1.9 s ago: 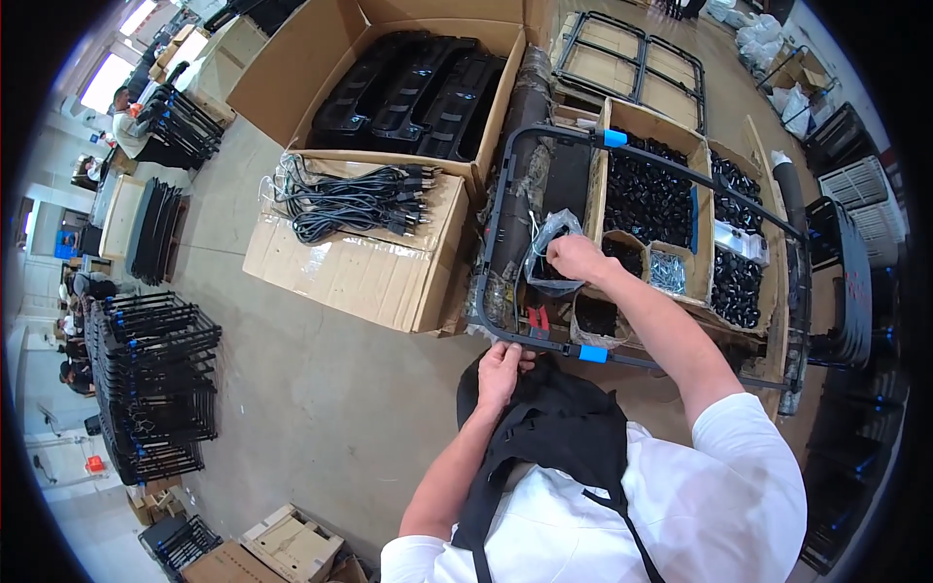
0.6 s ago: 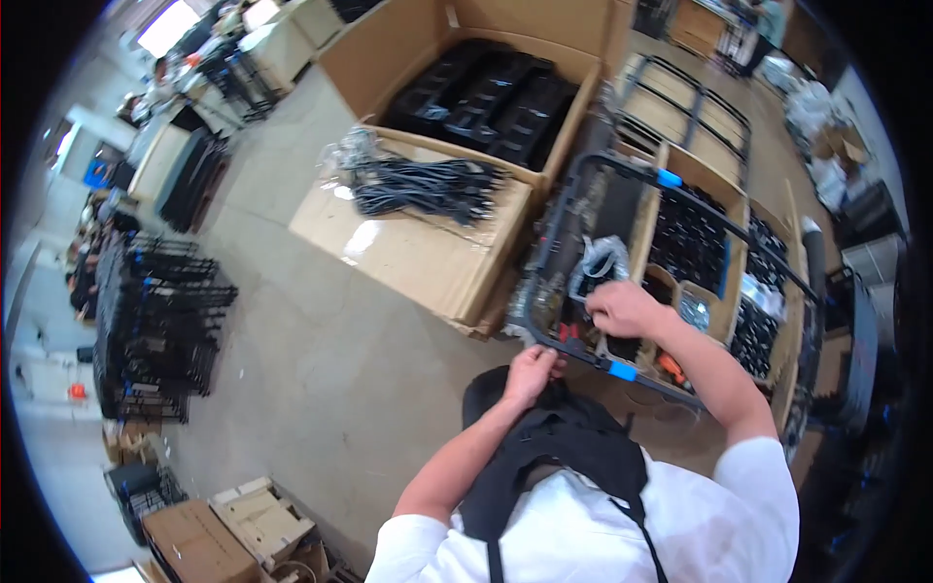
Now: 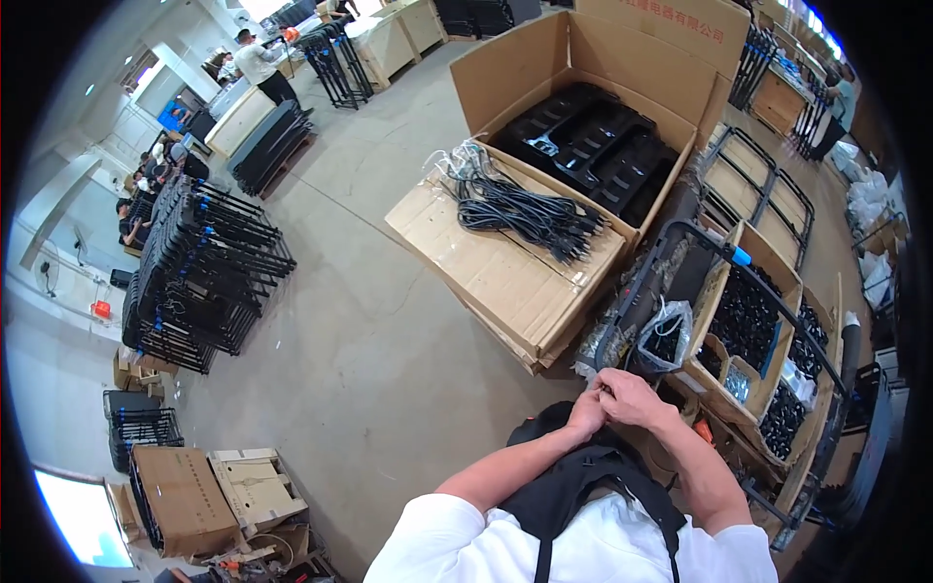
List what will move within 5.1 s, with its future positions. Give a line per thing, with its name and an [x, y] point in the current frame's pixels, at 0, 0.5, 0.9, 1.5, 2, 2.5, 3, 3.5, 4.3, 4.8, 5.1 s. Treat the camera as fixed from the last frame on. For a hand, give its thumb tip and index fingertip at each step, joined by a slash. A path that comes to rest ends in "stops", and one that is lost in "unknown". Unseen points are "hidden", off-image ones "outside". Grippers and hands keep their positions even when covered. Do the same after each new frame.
red-handled pliers: [626, 382] [626, 382] [626, 382] [626, 382] [626, 382] [626, 382] [626, 382] [626, 382] [621, 388] [602, 444] [600, 440]
black power cord: [602, 389] [605, 399] [605, 410] [596, 409] [596, 399] [604, 401] [600, 397] [598, 404] [571, 421] [583, 411] [574, 402]
left hand: [613, 398]/[618, 398] [615, 403]/[620, 407] [612, 398]/[608, 404] [602, 407]/[597, 416] [599, 409]/[597, 408] [593, 407]/[596, 408] [593, 405]/[594, 410] [588, 406]/[593, 412] [582, 415]/[581, 420] [597, 411]/[601, 421] [592, 409]/[595, 417]
right hand: [605, 395]/[603, 390] [610, 405]/[614, 404] [624, 425]/[619, 424] [609, 414]/[606, 407] [601, 404]/[599, 397] [609, 403]/[607, 396] [604, 405]/[600, 398] [600, 407]/[600, 401] [616, 396]/[628, 395] [595, 466]/[616, 441] [594, 467]/[616, 432]

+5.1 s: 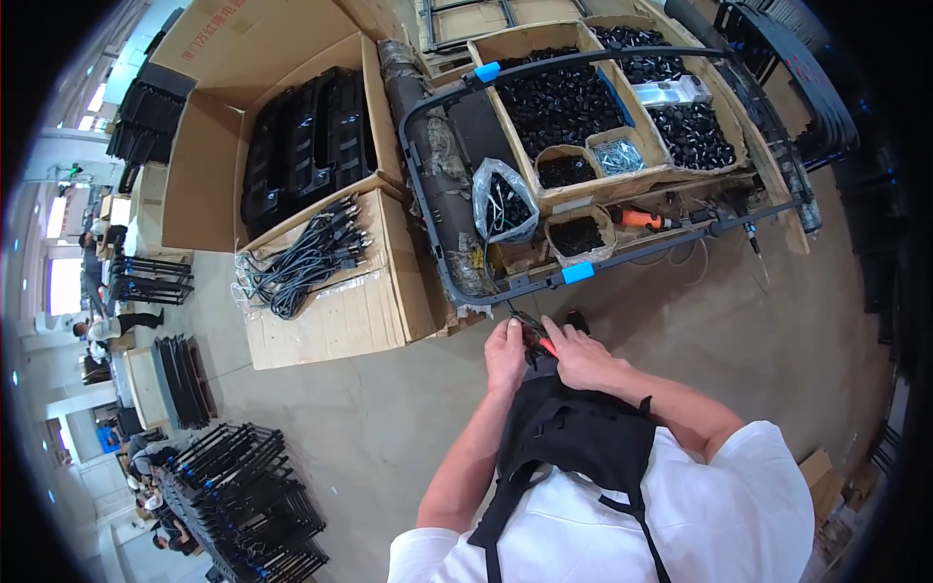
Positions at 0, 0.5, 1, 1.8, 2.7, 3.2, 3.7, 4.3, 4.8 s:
red-handled pliers: [541, 341] [545, 338] [537, 345] [523, 336] [563, 316] [522, 280] [529, 275] stops
black vented plastic cover: [268, 157] [268, 157] [268, 157] [268, 157] [268, 157] [268, 157] [262, 166] [238, 174] [460, 177]
black power cord: [515, 315] [503, 309] [509, 302] [503, 249] [496, 244] [509, 327] stops
left hand: [513, 320]/[525, 322] [506, 316]/[515, 313] [499, 293]/[505, 304] [504, 259]/[492, 265] [495, 251]/[488, 254] [449, 239]/[437, 230] [281, 216]/[268, 211] [150, 167]/[142, 167] [277, 138]/[264, 120]
right hand: [565, 360]/[552, 316] [564, 359]/[548, 311] [546, 365]/[543, 315] [518, 354]/[519, 317] [567, 339]/[575, 328] [525, 297]/[526, 300] [589, 315]/[589, 315] [567, 236]/[563, 211] [486, 213]/[493, 194]

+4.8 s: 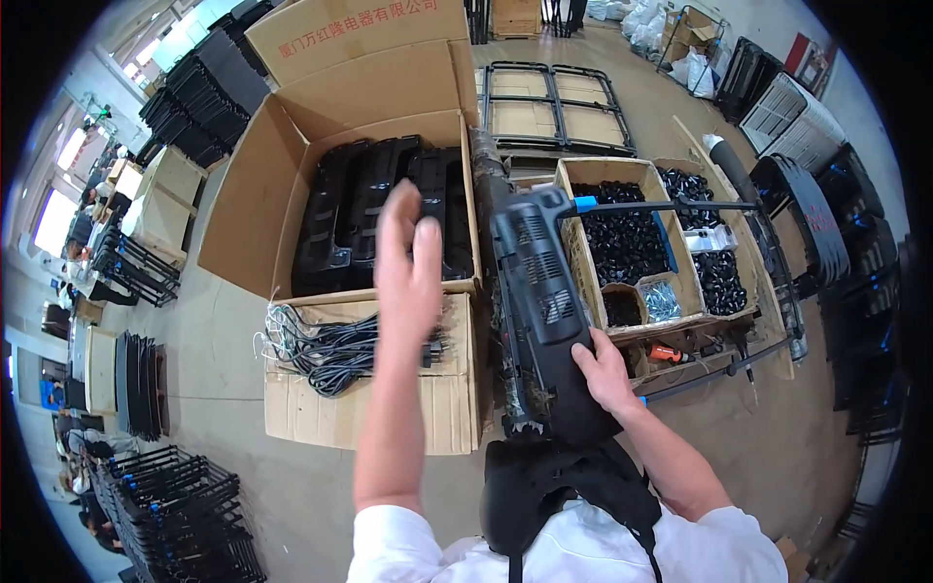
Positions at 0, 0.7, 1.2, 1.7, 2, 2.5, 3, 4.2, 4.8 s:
orange pneumatic screwdriver: [668, 353] [668, 353] [668, 353] [668, 353] [668, 353] [685, 356] [732, 405] [700, 355] [586, 302]
handful of small black screws: hidden hidden hidden hidden [600, 380] [608, 373] [635, 369] [605, 376] [556, 374]
left hand: [441, 225]/[421, 191] [528, 387]/[510, 363] [627, 365]/[625, 360] [605, 386]/[609, 369] [602, 381]/[599, 377] [616, 367]/[617, 374] [640, 357]/[641, 368] [585, 346]/[606, 350] [543, 351]/[554, 344]
right hand: [579, 348]/[582, 330] [555, 341]/[561, 327] [663, 425]/[656, 432] [666, 420]/[659, 425] [647, 362]/[640, 367] [670, 354]/[665, 358] [719, 405]/[715, 400] [669, 372]/[668, 337] [575, 319]/[572, 283]

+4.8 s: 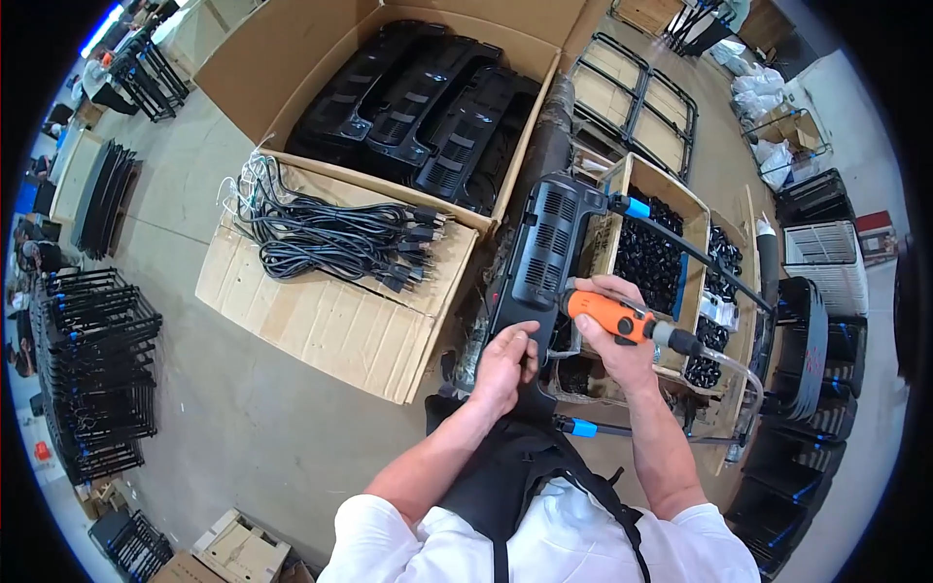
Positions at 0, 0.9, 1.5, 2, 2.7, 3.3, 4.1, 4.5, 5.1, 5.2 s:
orange pneumatic screwdriver: [612, 316] [556, 277] [586, 304] [653, 453] [631, 470] [589, 461] [589, 475] [572, 467] [543, 461] [542, 459]
handful of small black screws: [525, 359] [532, 366] [537, 377] [551, 426] [551, 445] [532, 443] [522, 435] [522, 428] [518, 438] [515, 439]
left hand: [524, 330]/[537, 328] [530, 348]/[544, 354] [535, 358]/[550, 362] [548, 399]/[559, 404] [542, 425]/[558, 428] [531, 427]/[545, 428] [515, 410]/[527, 415] [511, 405]/[528, 408] [513, 417]/[529, 421] [509, 418]/[525, 422]
right hand: [582, 321]/[598, 283] [534, 294]/[536, 266] [555, 308]/[563, 268] [622, 445]/[635, 414] [600, 462]/[609, 435] [568, 454]/[568, 430] [566, 466]/[569, 436] [553, 457]/[553, 427] [531, 448]/[524, 428] [530, 447]/[522, 426]

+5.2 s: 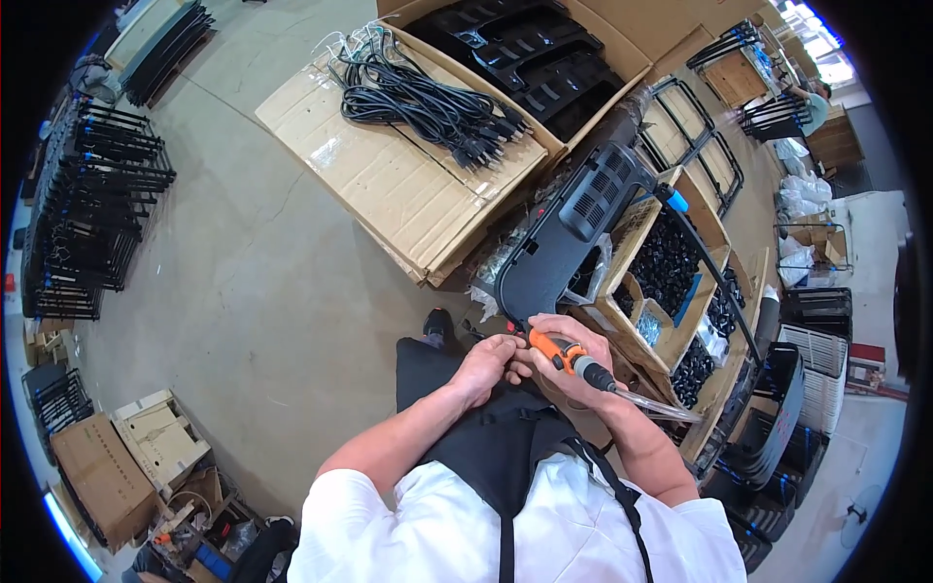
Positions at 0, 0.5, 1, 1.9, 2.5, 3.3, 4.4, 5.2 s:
orange pneumatic screwdriver: [561, 354] [599, 342] [595, 314] [554, 283] [676, 281] [726, 206] [699, 180] [704, 167]
handful of small black screws: [510, 363] [515, 332] [522, 311] [511, 322] [578, 273] [648, 243] [636, 221] [638, 191]
left hand: [513, 339]/[526, 349] [516, 301]/[527, 311] [517, 283]/[536, 293] [517, 296]/[528, 306] [582, 242]/[594, 254] [644, 220]/[656, 230] [637, 194]/[645, 206] [629, 166]/[642, 172]
right hand: [538, 357]/[540, 327] [568, 350]/[579, 309] [563, 317]/[576, 279] [533, 287]/[538, 255] [649, 282]/[666, 247] [708, 201]/[716, 184] [682, 177]/[687, 161] [687, 165]/[690, 147]

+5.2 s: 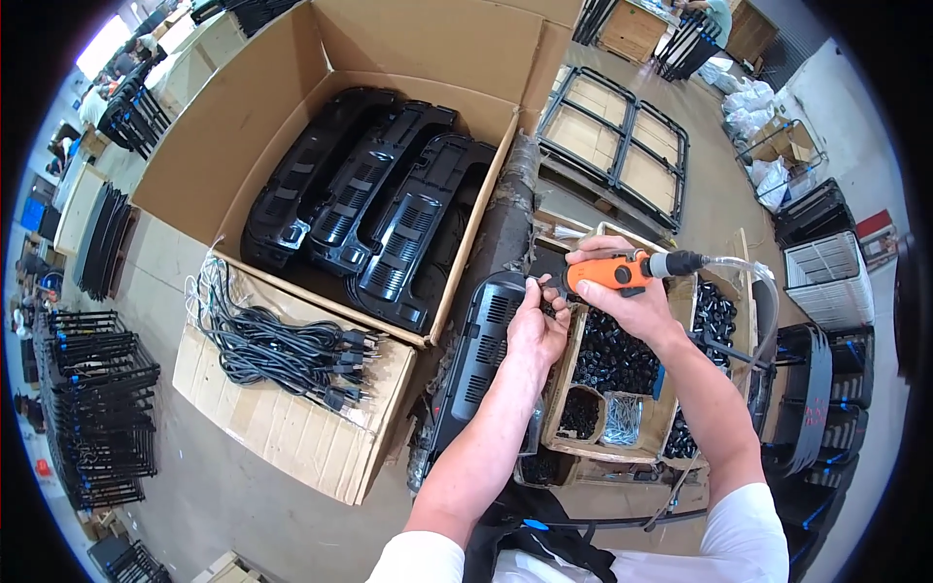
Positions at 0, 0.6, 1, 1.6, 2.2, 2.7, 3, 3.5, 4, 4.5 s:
orange pneumatic screwdriver: [612, 273] [576, 255] [574, 254] [588, 306] [545, 282] [522, 278] [532, 276] [701, 445] [714, 455] [702, 438]
handful of small black screws: [550, 309] [560, 357] [549, 361] [517, 341] [533, 367] [507, 424] [492, 444] [540, 479] hidden hidden
left hand: [530, 281]/[547, 281] [557, 329]/[566, 334] [547, 331]/[555, 337] [495, 314]/[511, 314] [516, 341]/[536, 338] [497, 402]/[516, 401] [478, 424]/[498, 422] [552, 462]/[561, 466] [586, 411]/[581, 409] [561, 350]/[560, 343]
right hand: [584, 289]/[586, 248] [549, 276]/[548, 251] [546, 277]/[545, 251] [551, 334]/[549, 284] [511, 309]/[510, 265] [490, 311]/[487, 286] [495, 308]/[497, 265] [672, 460]/[695, 419] [709, 458]/[723, 431] [700, 437]/[706, 415]

